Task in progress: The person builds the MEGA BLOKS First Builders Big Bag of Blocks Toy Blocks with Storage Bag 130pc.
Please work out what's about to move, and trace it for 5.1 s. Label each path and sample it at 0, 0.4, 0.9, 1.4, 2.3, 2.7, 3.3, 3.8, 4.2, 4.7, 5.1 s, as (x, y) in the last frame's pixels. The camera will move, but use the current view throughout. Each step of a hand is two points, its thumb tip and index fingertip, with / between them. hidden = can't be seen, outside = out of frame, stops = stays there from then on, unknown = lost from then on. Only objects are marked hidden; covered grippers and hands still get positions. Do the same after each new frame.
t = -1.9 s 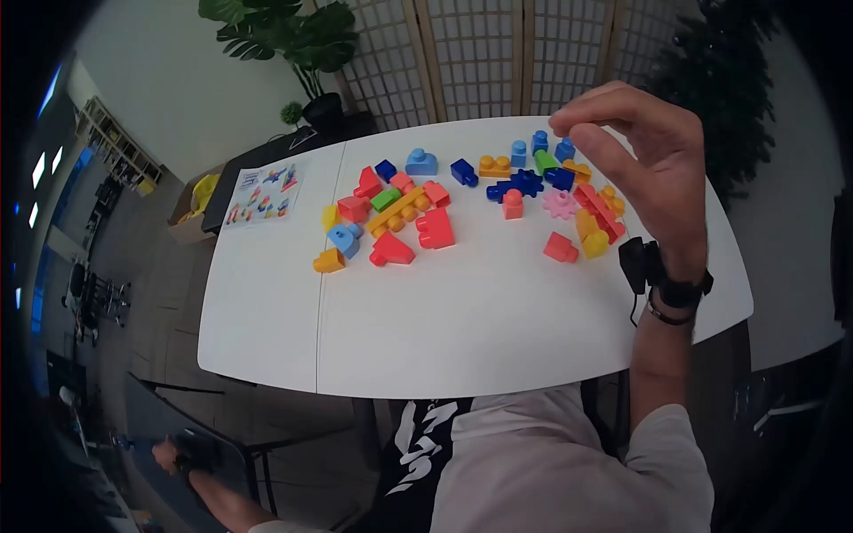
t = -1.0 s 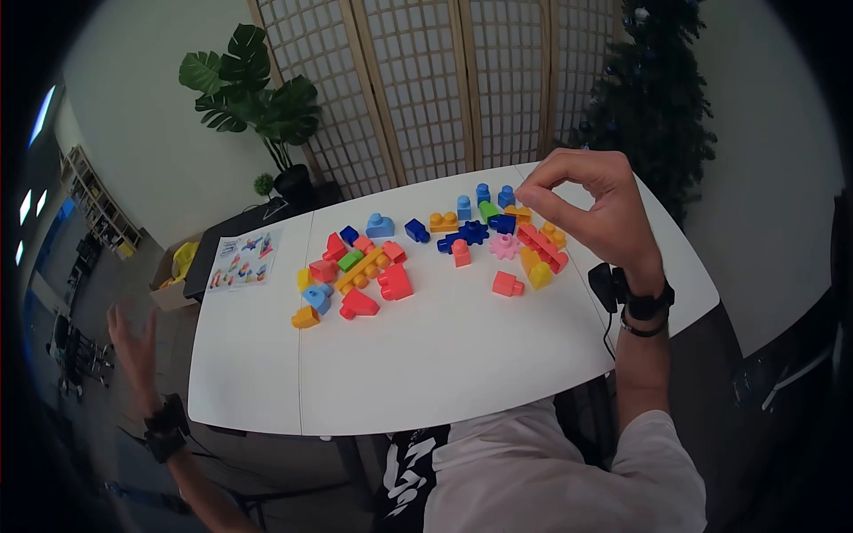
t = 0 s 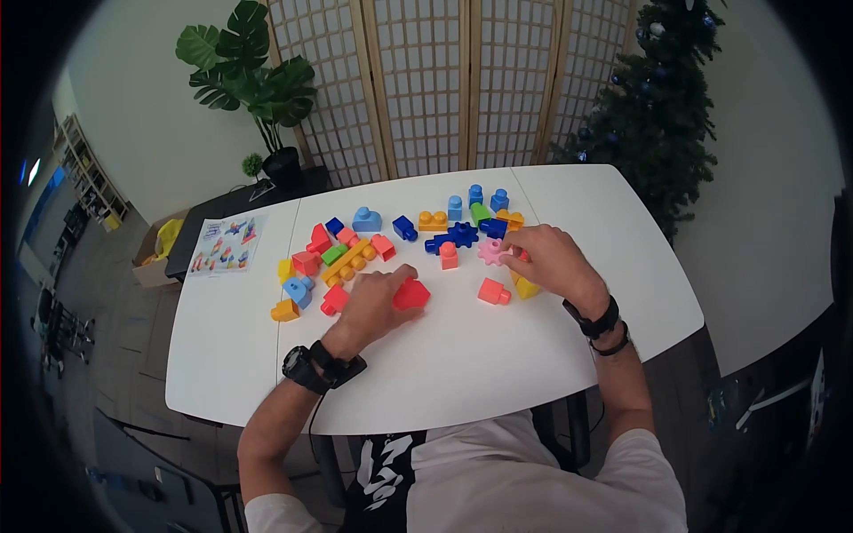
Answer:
red sloped block: (335, 301) (335, 301) (341, 302) (414, 298) (445, 289) (445, 291) (443, 295) (440, 298) (441, 289) stops
red sloped block: (319, 240) (319, 240) (319, 240) (319, 240) (319, 240) (323, 231) (393, 284) (375, 282) (376, 295) (378, 290) (385, 295)
left hand: (413, 305)/(402, 276) (420, 310)/(420, 265) (336, 313)/(341, 281) (396, 302)/(388, 270) (310, 250)/(296, 238) (324, 238)/(308, 229) (377, 286)/(394, 266) (387, 296)/(387, 242) (385, 306)/(389, 274) (394, 299)/(389, 276) (404, 303)/(394, 265)
right hand: (505, 257)/(511, 251) (434, 307)/(430, 282) (442, 301)/(433, 262) (426, 312)/(418, 284) (451, 298)/(449, 267) (454, 290)/(454, 266) (412, 279)/(405, 256) (421, 285)/(420, 249) (436, 303)/(436, 275) (436, 290)/(435, 273) (436, 291)/(433, 263)

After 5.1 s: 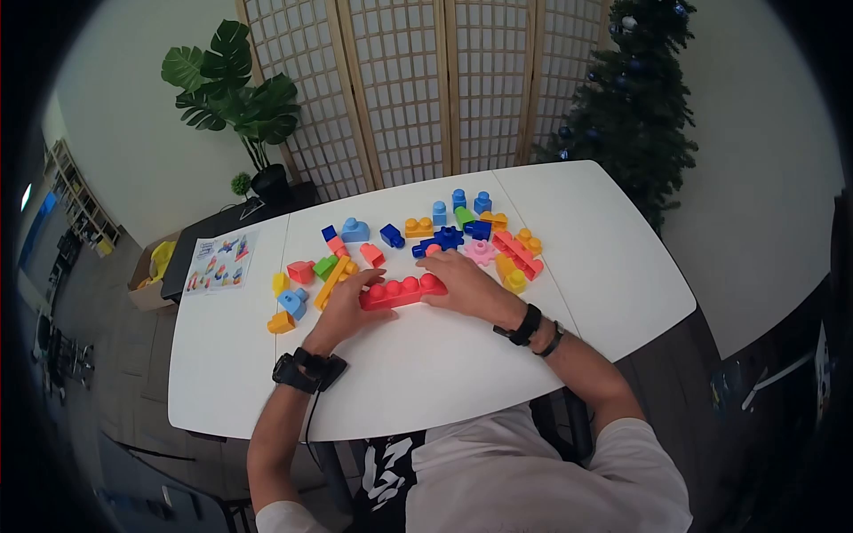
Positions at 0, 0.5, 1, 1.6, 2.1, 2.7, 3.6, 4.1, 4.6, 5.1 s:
long coral four-stud block: (518, 253) (523, 261) (415, 257) (400, 284) (403, 291) stops
long orange four-stud block: (335, 281) (325, 287) (325, 283) (324, 290) (324, 290) (324, 290) (390, 265) (394, 267) stops
left hand: (395, 308)/(383, 272) (338, 293)/(324, 267) (360, 272)/(354, 252) (376, 293)/(373, 277) (367, 296)/(359, 266) (333, 319)/(326, 289) (371, 269)/(378, 257) (370, 269)/(377, 257) (340, 255)/(347, 246) (318, 261)/(328, 251)
right hand: (425, 294)/(421, 267) (532, 264)/(543, 264) (437, 263)/(434, 240) (417, 291)/(412, 271) (438, 281)/(436, 246) (496, 257)/(492, 229) (431, 259)/(423, 248) (428, 262)/(421, 247) (479, 186)/(472, 180) (516, 218)/(517, 213)

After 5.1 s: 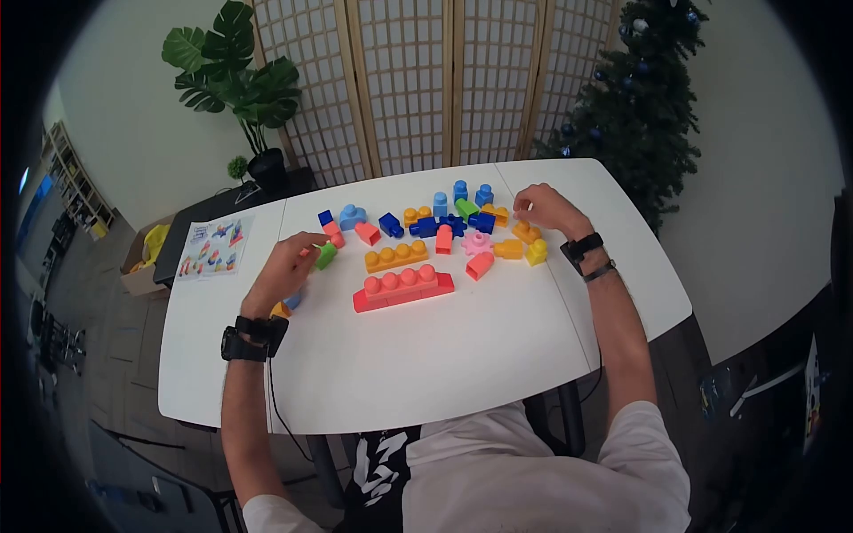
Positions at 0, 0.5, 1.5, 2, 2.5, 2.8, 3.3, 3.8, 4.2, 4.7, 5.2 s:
coral single-stud block: (367, 233) (367, 233) (367, 233) (367, 233) (349, 247) (349, 236) (366, 255) stops
coral single-stud block: (480, 265) (480, 265) (480, 265) (472, 268) (483, 264) (478, 253) (382, 242) (381, 251) stops
left hand: (315, 248)/(326, 239) (300, 251)/(308, 242) (309, 259)/(310, 238) (373, 226)/(345, 234) (353, 260)/(345, 243) (351, 246)/(349, 224) (369, 266)/(369, 246) (377, 269)/(368, 250) stops
right hand: (518, 213)/(519, 208) (495, 235)/(492, 216) (479, 236)/(477, 224) (469, 259)/(495, 253) (489, 271)/(494, 254) (482, 262)/(489, 246) (392, 248)/(388, 229) (389, 265)/(386, 244) (391, 268)/(388, 248) stops

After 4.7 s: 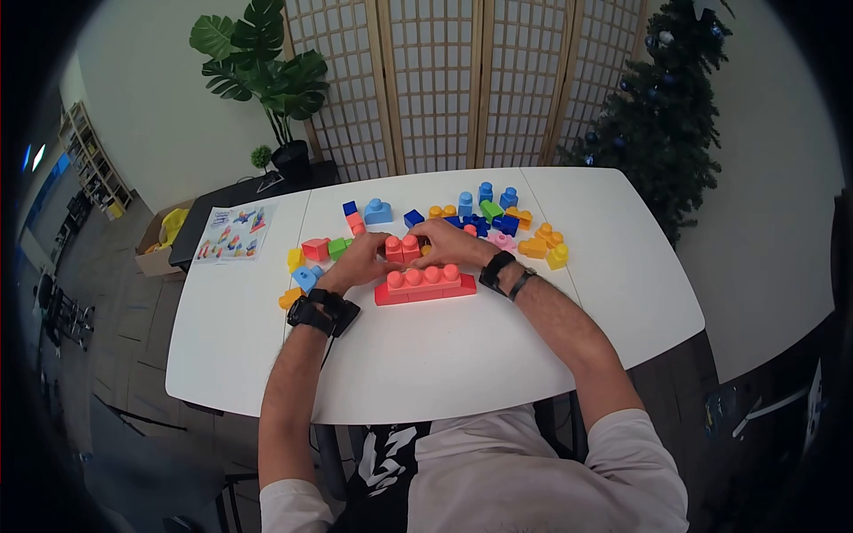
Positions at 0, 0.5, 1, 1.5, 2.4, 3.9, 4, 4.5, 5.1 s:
red sloped block: (462, 286) (462, 286) (462, 286) (462, 286) (462, 286) (462, 286) (462, 286) (457, 266) (457, 267)
red sloped block: (388, 297) (388, 297) (388, 297) (388, 297) (388, 297) (388, 297) (388, 297) (394, 281) (391, 278)
coral single-stud block: (469, 231) (469, 231) (469, 231) (469, 231) (427, 239) stops
coral single-stud block: (356, 223) (356, 223) (356, 223) (360, 228) (348, 213) (447, 240) stops
left hand: (402, 266)/(395, 248) (401, 266)/(396, 247) (346, 236)/(366, 226) (358, 237)/(359, 229) (360, 217)/(342, 211) (386, 266)/(394, 235) (377, 269)/(385, 231) (411, 296)/(409, 250) (412, 290)/(403, 255)
right hand: (409, 267)/(413, 245) (411, 266)/(416, 246) (478, 192)/(477, 185) (482, 222)/(494, 222) (430, 246)/(427, 230) (446, 249)/(438, 219) (451, 250)/(443, 205) (441, 281)/(434, 238) (440, 280)/(434, 239)

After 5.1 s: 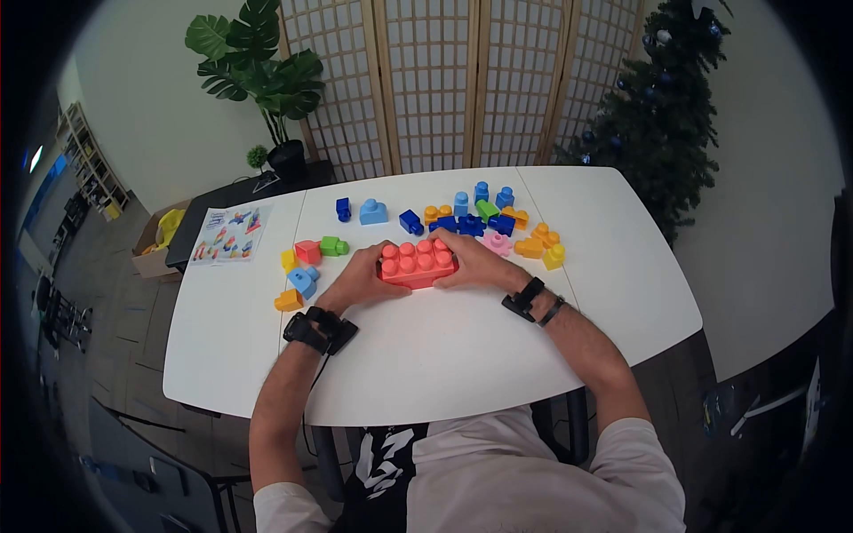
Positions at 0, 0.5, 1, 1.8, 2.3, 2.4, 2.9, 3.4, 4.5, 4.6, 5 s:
orange two-stud block: (514, 216) (514, 216) (476, 224) (404, 240) (407, 253) stops
orange two-stud block: (439, 213) (439, 213) (439, 213) (439, 213) (439, 213) (439, 213) (439, 213) (431, 200) (426, 254) stops
left hand: (407, 291)/(399, 256) (408, 294)/(398, 236) (359, 244)/(342, 206) (396, 283)/(393, 244) (406, 279)/(401, 239) (409, 275)/(403, 238) (410, 276)/(403, 240) stops
right hand: (435, 281)/(429, 240) (433, 281)/(424, 226) (504, 206)/(529, 210) (411, 255)/(402, 218) (410, 278)/(405, 237) (412, 278)/(405, 233) (450, 205)/(461, 204) (425, 203)/(439, 185) (421, 277)/(415, 242) stops

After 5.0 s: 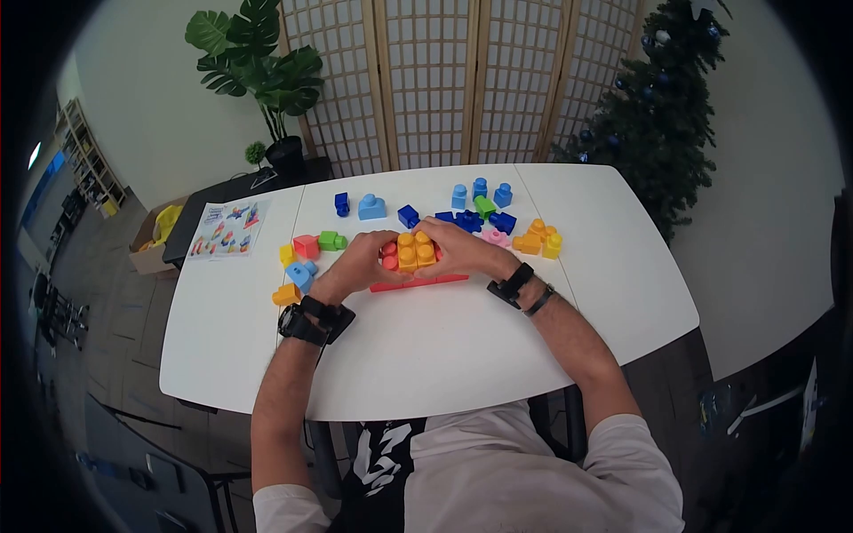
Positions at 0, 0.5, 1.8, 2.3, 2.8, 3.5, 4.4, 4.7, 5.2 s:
orange single-stud block: (285, 294) (285, 294) (284, 293) (353, 228) (388, 243) stops
orange single-stud block: (526, 244) (526, 244) (528, 248) (502, 230) (456, 222) (439, 236) (439, 236) hidden hidden
orange single-stud block: (542, 231) (542, 231) (542, 231) (542, 231) (542, 231) (542, 231) (425, 240) hidden hidden
left hand: (409, 276)/(401, 241) (407, 282)/(400, 235) (282, 304)/(277, 285) (348, 236)/(345, 216) (388, 251)/(385, 238) (385, 263)/(381, 228) (394, 280)/(393, 241) stops
right hand: (416, 274)/(415, 236) (420, 268)/(418, 224) (531, 251)/(526, 237) (505, 235)/(494, 209) (460, 228)/(455, 205) (530, 221)/(524, 204) (420, 248)/(416, 223) (418, 276)/(403, 216) (415, 275)/(403, 215)

